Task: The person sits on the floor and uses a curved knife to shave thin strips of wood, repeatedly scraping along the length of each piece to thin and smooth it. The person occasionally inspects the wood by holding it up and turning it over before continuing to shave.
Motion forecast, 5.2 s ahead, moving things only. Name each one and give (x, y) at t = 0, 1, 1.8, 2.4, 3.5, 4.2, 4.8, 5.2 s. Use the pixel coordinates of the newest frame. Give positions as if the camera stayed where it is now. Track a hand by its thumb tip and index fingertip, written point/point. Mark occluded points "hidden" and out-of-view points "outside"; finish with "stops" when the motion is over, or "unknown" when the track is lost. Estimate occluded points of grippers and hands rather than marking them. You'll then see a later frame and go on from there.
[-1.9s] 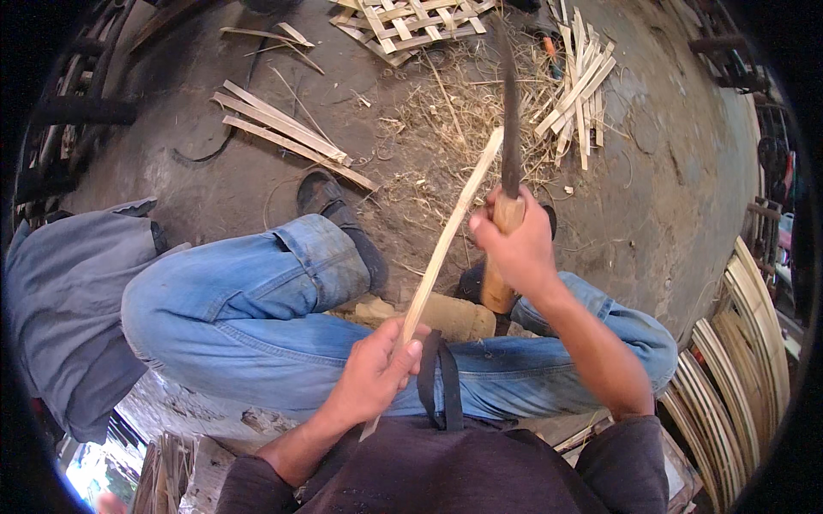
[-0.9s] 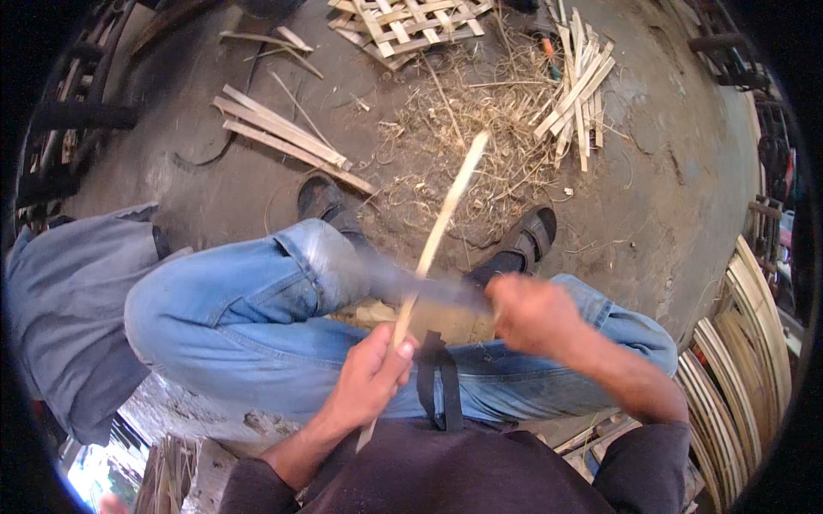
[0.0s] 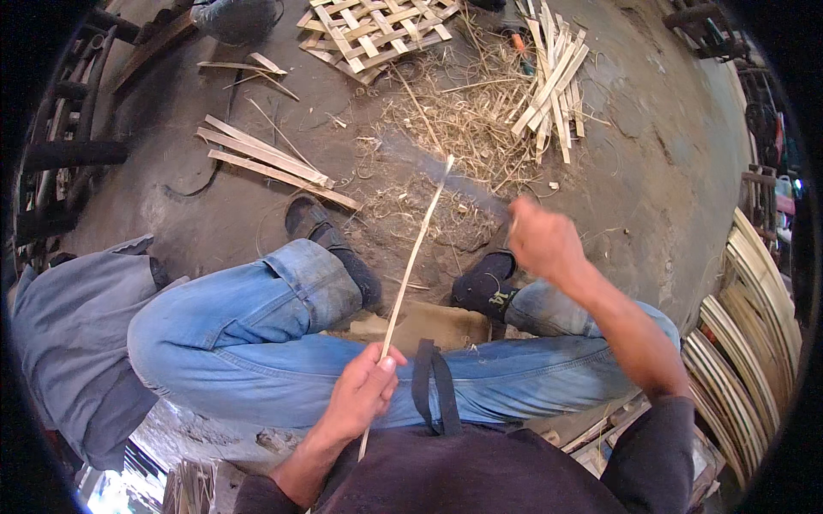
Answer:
thin pale bamboo strip: (397, 305) (388, 303) (400, 311) (407, 316) (415, 318) (413, 314) (420, 310) (425, 315)
curved knife with wooden handle: (475, 194) (411, 267) (413, 283) (442, 290) (440, 258) (467, 220) (452, 261) (529, 162)
left hand: (391, 356)/(402, 364) (386, 330)/(405, 341) (406, 341)/(413, 351) (410, 340)/(418, 353) (418, 339)/(426, 350) (413, 339)/(421, 350) (421, 335)/(428, 350) (422, 343)/(427, 356)
right hand: (516, 226)/(519, 215) (447, 288)/(458, 275) (460, 286)/(460, 275) (488, 293)/(490, 282) (495, 264)/(498, 252) (513, 252)/(518, 246) (507, 277)/(511, 267) (547, 219)/(552, 210)

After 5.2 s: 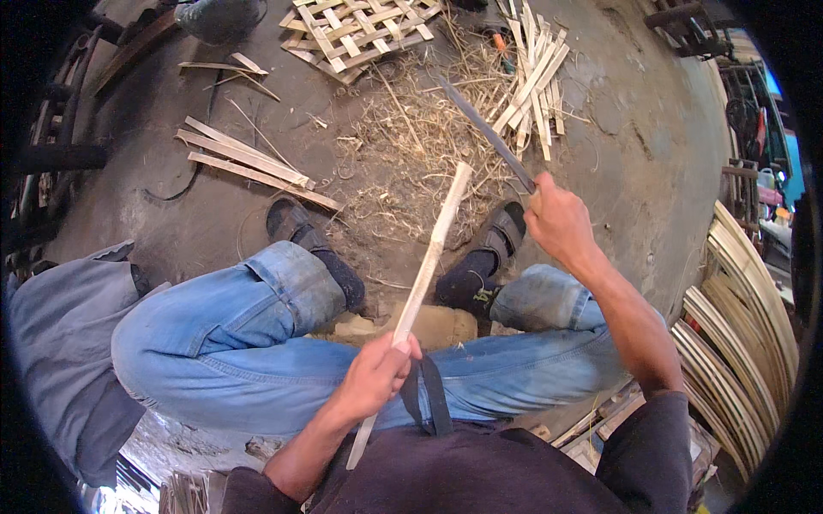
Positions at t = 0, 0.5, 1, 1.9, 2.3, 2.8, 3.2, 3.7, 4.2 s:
curved knife with wooden handle: (509, 158) (486, 152) (415, 272) (424, 252) (442, 244) (427, 254) (522, 146) (385, 326) (435, 288)
left hand: (408, 342)/(414, 355) (411, 333)/(426, 343) (394, 314)/(407, 333) (400, 317)/(407, 337) (406, 311)/(414, 332) (405, 314)/(409, 335) (409, 314)/(413, 336) (397, 315)/(417, 315) (405, 322)/(418, 315)
right hand: (528, 214)/(533, 204) (445, 206)/(458, 195) (472, 289)/(478, 280) (476, 269)/(479, 262) (493, 253)/(498, 246) (478, 259)/(485, 251) (528, 198)/(535, 192) (445, 333)/(445, 314) (486, 303)/(489, 291)

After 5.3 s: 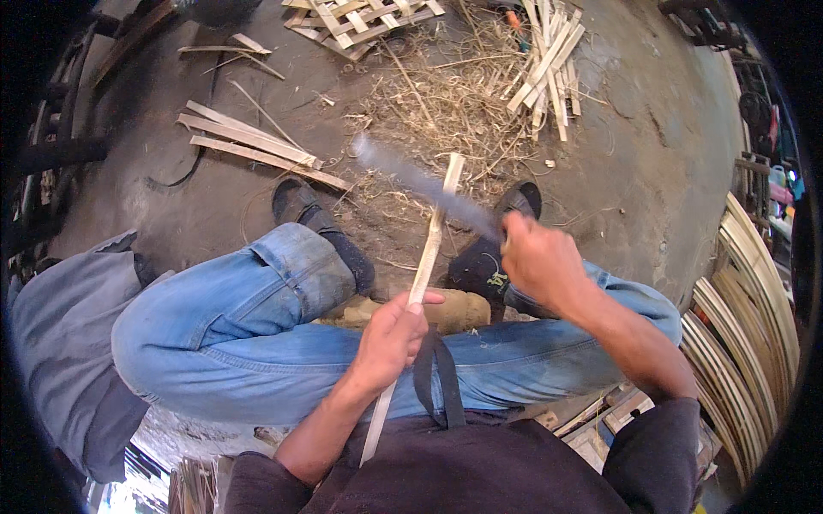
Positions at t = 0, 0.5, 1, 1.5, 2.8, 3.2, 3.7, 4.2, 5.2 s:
curved knife with wooden handle: (463, 211) (467, 207) (450, 254) (456, 219) (444, 287) (445, 251) (459, 241) (445, 252) (441, 268)
left hand: (419, 304)/(439, 300) (414, 295)/(438, 298) (408, 294)/(428, 321) (410, 288)/(432, 289) (413, 301)/(415, 303) (418, 298)/(424, 301) (424, 305)/(428, 308) (415, 305)/(432, 303) (405, 300)/(425, 302)
right hand: (505, 249)/(516, 236) (514, 239)/(519, 221) (508, 267)/(505, 255) (506, 246)/(511, 234) (507, 289)/(508, 276) (499, 275)/(504, 262) (511, 268)/(515, 250) (504, 259)/(506, 250) (499, 268)/(501, 260)

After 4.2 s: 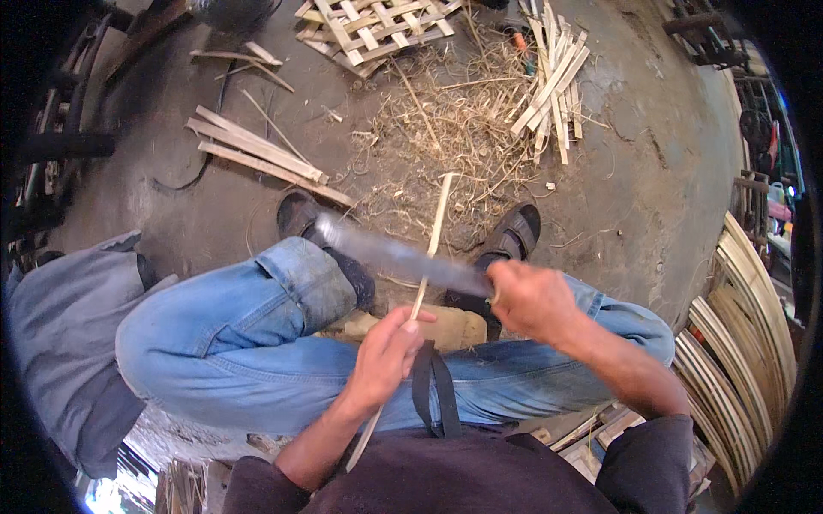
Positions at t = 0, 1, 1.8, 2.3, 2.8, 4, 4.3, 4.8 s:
thin pale bamboo strip: (413, 319) (408, 315) (406, 317) (424, 311) (495, 238) (391, 321) (387, 314) (383, 318)
curved knife with wooden handle: (444, 272) (439, 288) (437, 292) (497, 182) (525, 159) (501, 188) (388, 386) (437, 252)
left hand: (414, 323)/(429, 322) (404, 318)/(422, 321) (410, 318)/(415, 314) (434, 321)/(427, 305) (682, 201)/(670, 182) (393, 318)/(407, 327) (388, 311)/(405, 311) (390, 322)/(403, 321)
right hand: (501, 281)/(503, 272) (496, 290)/(498, 282) (491, 305)/(495, 284) (476, 242)/(487, 226) (485, 204)/(495, 208) (529, 239)/(534, 218) (443, 376)/(441, 354) (492, 276)/(495, 267)

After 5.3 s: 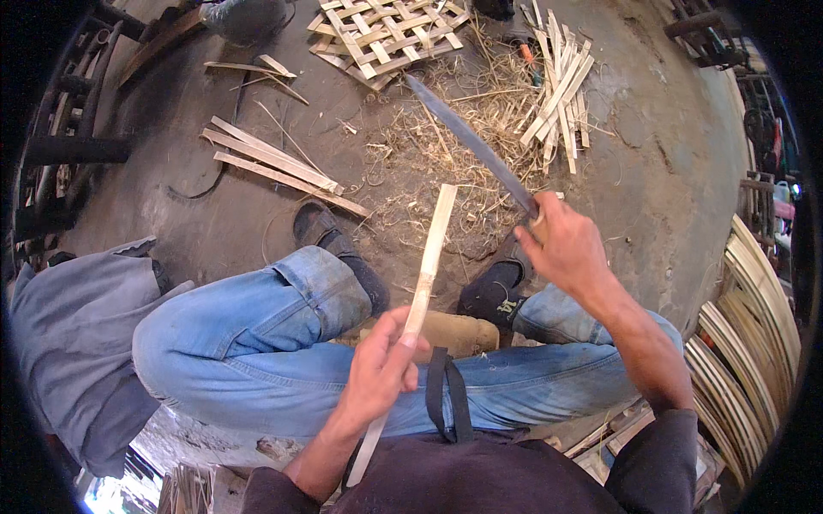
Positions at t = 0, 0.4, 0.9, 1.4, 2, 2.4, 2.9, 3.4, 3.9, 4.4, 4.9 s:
thin pale bamboo strip: (410, 334) (405, 333) (405, 332) (401, 325) (399, 321) (400, 320) (399, 321) (399, 328) (402, 325) (407, 332) (410, 332)
curved knife with wooden handle: (507, 179) (469, 216) (481, 207) (454, 261) (503, 177) (446, 287) (452, 260) (424, 323) (453, 243) (429, 314) (435, 314)
left hand: (409, 329)/(424, 323) (406, 340)/(414, 318) (406, 340)/(421, 316) (407, 339)/(402, 305) (392, 324)/(412, 321) (396, 325)/(410, 334) (396, 324)/(411, 325) (391, 322)/(404, 332) (396, 320)/(407, 322) (401, 331)/(411, 338) (409, 341)/(425, 335)
right hand: (522, 234)/(533, 222) (493, 280)/(511, 244) (519, 250)/(519, 237) (513, 263)/(514, 260) (539, 228)/(540, 224) (508, 289)/(510, 281) (511, 264)/(513, 253) (488, 315)/(486, 307) (509, 258)/(506, 251) (486, 312)/(488, 306) (477, 331)/(476, 309)

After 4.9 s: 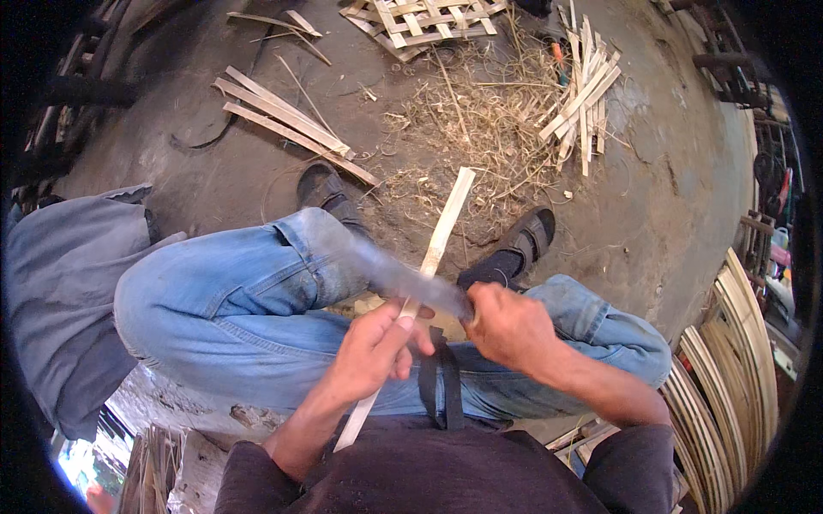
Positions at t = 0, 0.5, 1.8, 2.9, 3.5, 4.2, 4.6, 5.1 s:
thin pale bamboo strip: (410, 308) (409, 316) (410, 310) (414, 309) (417, 317) (410, 308) (400, 286) (401, 298)
curved knife with wooden handle: (435, 293) (429, 301) (468, 233) (429, 311) (511, 180) (477, 226) (435, 307) (459, 241)
left hand: (409, 318)/(424, 313) (404, 336)/(425, 327) (403, 332)/(420, 334) (401, 324)/(412, 318) (399, 340)/(417, 331) (397, 323)/(410, 306) (388, 314)/(406, 312) (390, 319)/(403, 302)
right hand: (476, 315)/(478, 292) (480, 316)/(478, 306) (502, 272)/(505, 264) (489, 316)/(490, 301) (516, 252)/(520, 240) (518, 261)/(523, 254) (499, 300)/(504, 293) (518, 260)/(520, 249)

